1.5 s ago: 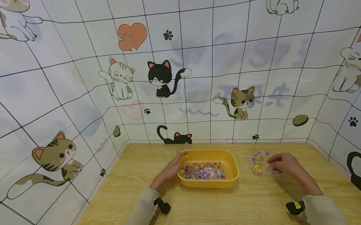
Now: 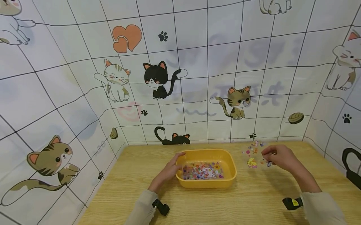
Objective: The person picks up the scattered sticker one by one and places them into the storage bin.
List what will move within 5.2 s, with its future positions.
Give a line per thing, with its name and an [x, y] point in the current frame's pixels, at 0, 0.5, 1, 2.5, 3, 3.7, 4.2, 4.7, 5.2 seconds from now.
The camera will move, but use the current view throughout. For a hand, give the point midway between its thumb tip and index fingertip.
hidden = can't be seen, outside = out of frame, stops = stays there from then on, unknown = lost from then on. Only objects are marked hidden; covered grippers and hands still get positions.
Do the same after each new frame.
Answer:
clear sheet of colorful stickers: [257, 155] [255, 153] [250, 153] [199, 156] [200, 167] [197, 171] stops
right hand: [266, 156] [265, 154] [258, 153] [204, 153] [206, 162] [209, 169] [207, 168] [216, 157] [232, 149]

